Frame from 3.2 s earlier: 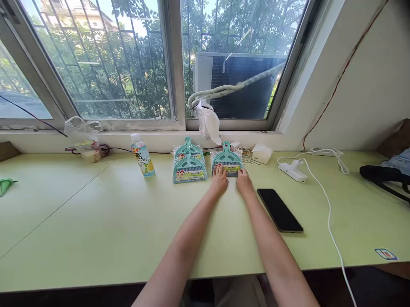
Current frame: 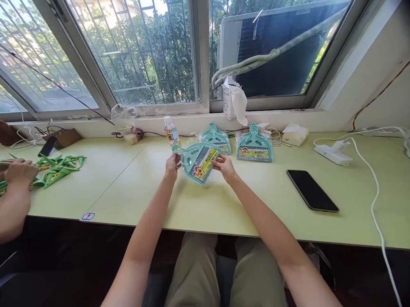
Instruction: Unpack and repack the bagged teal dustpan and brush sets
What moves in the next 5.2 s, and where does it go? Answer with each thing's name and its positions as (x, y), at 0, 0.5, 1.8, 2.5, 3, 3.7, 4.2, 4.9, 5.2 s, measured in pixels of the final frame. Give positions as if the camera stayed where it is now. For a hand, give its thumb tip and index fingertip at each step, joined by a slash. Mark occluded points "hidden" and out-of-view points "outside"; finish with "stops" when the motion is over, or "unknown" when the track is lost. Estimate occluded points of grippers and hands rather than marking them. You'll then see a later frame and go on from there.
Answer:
teal dustpan: (197, 161) (199, 171) (202, 160) (211, 167) (195, 158) (193, 182) stops
teal hand brush: (197, 159) (198, 170) (203, 160) (209, 171) (235, 159) (227, 182) (229, 181) (225, 183) (225, 184)
yellow printed label card: (206, 165) (209, 170) (248, 174) (253, 182) stops
clear plastic bag: (197, 162) (192, 169) (155, 173) stops
left hand: (174, 149)/(178, 152) (181, 157)/(179, 158) (187, 154)/(191, 153) (204, 159)/(205, 161) (181, 147)/(185, 155) (187, 168)/(187, 170) (168, 150)/(173, 152) (182, 155)/(183, 156) (190, 167)/(189, 170)
right hand: (210, 160)/(213, 156) (212, 165)/(211, 158) (248, 170)/(248, 169) (208, 162)/(210, 159) (236, 142)/(229, 149) (223, 172)/(229, 172) (247, 149)/(246, 153) (223, 166)/(228, 168) (223, 174)/(227, 172)

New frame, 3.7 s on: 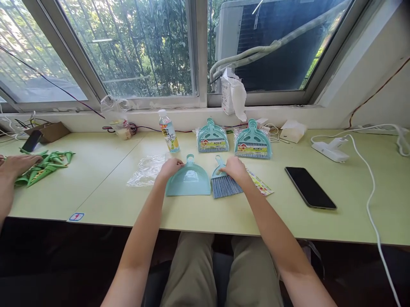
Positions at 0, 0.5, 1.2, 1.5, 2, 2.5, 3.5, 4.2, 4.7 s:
teal dustpan: (189, 180) (189, 180) (189, 180) (191, 180) (200, 179) (224, 189) (217, 174) (212, 169) (208, 166)
teal hand brush: (224, 180) (227, 179) (223, 181) (223, 181) (231, 170) (224, 187) (217, 174) (211, 168) (208, 166)
yellow printed label card: (259, 183) (259, 183) (259, 183) (259, 183) (259, 183) (259, 183) (259, 183) (257, 182) (248, 189)
left hand: (183, 166)/(183, 168) (162, 146)/(168, 149) (178, 151)/(179, 153) (186, 164)/(186, 168) (190, 166)/(189, 170) (199, 173)/(203, 163) (198, 156)/(197, 143) (207, 167)/(206, 161) (204, 165)/(201, 159)
right hand: (221, 170)/(226, 169) (246, 145)/(244, 149) (221, 163)/(226, 165) (220, 171)/(224, 170) (225, 157)/(228, 158) (217, 176)/(219, 174) (212, 163)/(215, 162) (246, 173)/(244, 166) (234, 174)/(232, 167)

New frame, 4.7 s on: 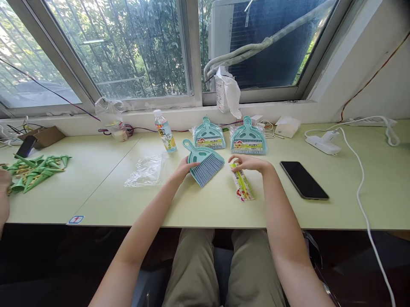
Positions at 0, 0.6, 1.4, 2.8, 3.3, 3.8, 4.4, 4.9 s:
teal dustpan: (204, 164) (202, 162) (200, 156) (207, 152) (216, 142) (219, 155) (216, 158) (212, 152)
teal hand brush: (204, 164) (200, 160) (198, 153) (205, 151) (215, 141) (217, 154) (215, 157) (211, 152)
yellow printed label card: (242, 182) (210, 168) (211, 162) (215, 154) (227, 146) (225, 154) (222, 158) (218, 152)
clear plastic bag: (145, 171) (145, 171) (145, 171) (153, 170) (183, 157) (177, 159) (176, 158) (177, 154)
left hand: (201, 163)/(198, 157) (205, 169)/(200, 157) (201, 164)/(195, 153) (170, 173)/(168, 175) (194, 160)/(196, 156) (193, 159)/(189, 157) (190, 159)/(189, 160) (188, 151)/(187, 150)
right hand: (230, 171)/(228, 164) (213, 158)/(218, 154) (209, 160)/(211, 158) (215, 155)/(218, 154) (224, 147)/(228, 146) (228, 156)/(230, 153) (225, 159)/(227, 155) (223, 155)/(225, 152)

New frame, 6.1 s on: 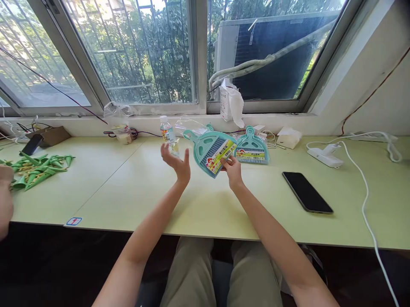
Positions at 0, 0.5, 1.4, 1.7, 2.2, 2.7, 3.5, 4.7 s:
teal dustpan: (212, 152) (211, 152) (216, 148) (219, 148) (213, 151) (213, 153) (198, 162) (198, 162)
teal hand brush: (211, 150) (210, 150) (215, 146) (217, 146) (211, 150) (212, 151) (197, 159) (197, 158)
yellow printed label card: (220, 156) (219, 157) (223, 155) (226, 155) (218, 158) (219, 160) (210, 166) (210, 164)
clear plastic bag: (185, 139) (183, 141) (201, 141) (205, 140) (204, 147) (203, 148) (191, 161) (191, 161)
left hand: (186, 149)/(168, 143) (188, 147)/(172, 142) (212, 160)/(206, 149) (214, 160)/(189, 146) (207, 163)/(208, 163) (207, 163)/(211, 160) (206, 168)/(207, 152) (208, 170)/(212, 156)
right hand: (219, 156)/(222, 156) (218, 158)/(221, 157) (222, 157)/(225, 156) (225, 155)/(228, 155) (220, 159)/(222, 158) (219, 159)/(222, 159) (208, 166)/(211, 165) (208, 166)/(211, 164)

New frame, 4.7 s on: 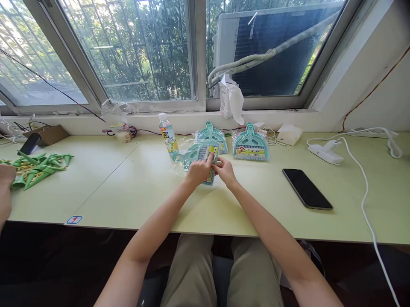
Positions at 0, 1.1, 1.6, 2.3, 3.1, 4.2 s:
teal dustpan: (198, 159) (195, 164) (209, 150) (220, 145) (215, 143) (211, 146)
teal hand brush: (197, 156) (194, 161) (208, 148) (219, 144) (213, 141) (209, 143)
yellow printed label card: (209, 162) (206, 167) (217, 155) (225, 153) (220, 152) (216, 155)
clear plastic bag: (191, 159) (191, 162) (205, 146) (216, 144) (215, 145) (212, 149)
left hand: (208, 167)/(212, 154) (204, 158)/(208, 151) (205, 156)/(199, 145) (213, 156)/(211, 152) (214, 159)/(222, 158) unknown
right hand: (208, 164)/(211, 162) (207, 166)/(207, 163) (217, 155)/(219, 154) (224, 154)/(228, 154) (220, 153)/(222, 152) (215, 156)/(219, 155)

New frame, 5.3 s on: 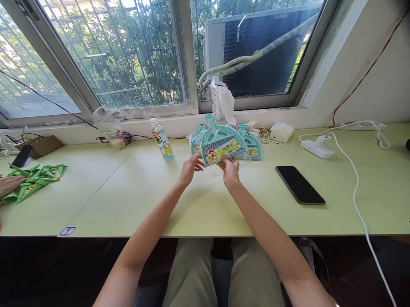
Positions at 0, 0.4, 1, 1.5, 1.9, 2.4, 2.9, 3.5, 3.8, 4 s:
teal dustpan: (221, 143) (210, 145) (209, 145) (206, 144) (206, 144) (205, 146) (206, 146) (202, 148) (192, 150) (198, 154)
teal hand brush: (220, 142) (209, 143) (207, 143) (205, 142) (205, 142) (204, 145) (204, 144) (201, 146) (191, 147) (198, 151)
yellow printed label card: (223, 152) (214, 155) (216, 154) (213, 155) (212, 155) (212, 156) (212, 155) (207, 154) (196, 155) (201, 158)
clear plastic bag: (221, 146) (211, 148) (211, 148) (208, 147) (208, 146) (206, 149) (207, 148) (204, 149) (193, 152) (199, 156)
left hand: (201, 156)/(206, 162) (204, 160)/(198, 155) (202, 159)/(196, 155) (199, 159)/(193, 154) (200, 159)/(193, 154) (199, 157)/(194, 150) (203, 158)/(197, 152) (199, 157)/(197, 155) (188, 156)/(185, 152) (191, 162)/(192, 159)
right hand: (221, 153)/(225, 153) (214, 156)/(218, 155) (212, 157)/(216, 156) (205, 162)/(212, 154) (206, 160)/(213, 153) (212, 155)/(214, 153) (211, 155)/(215, 152) (215, 152)/(213, 157) (224, 159)/(216, 152) (219, 155)/(219, 157)

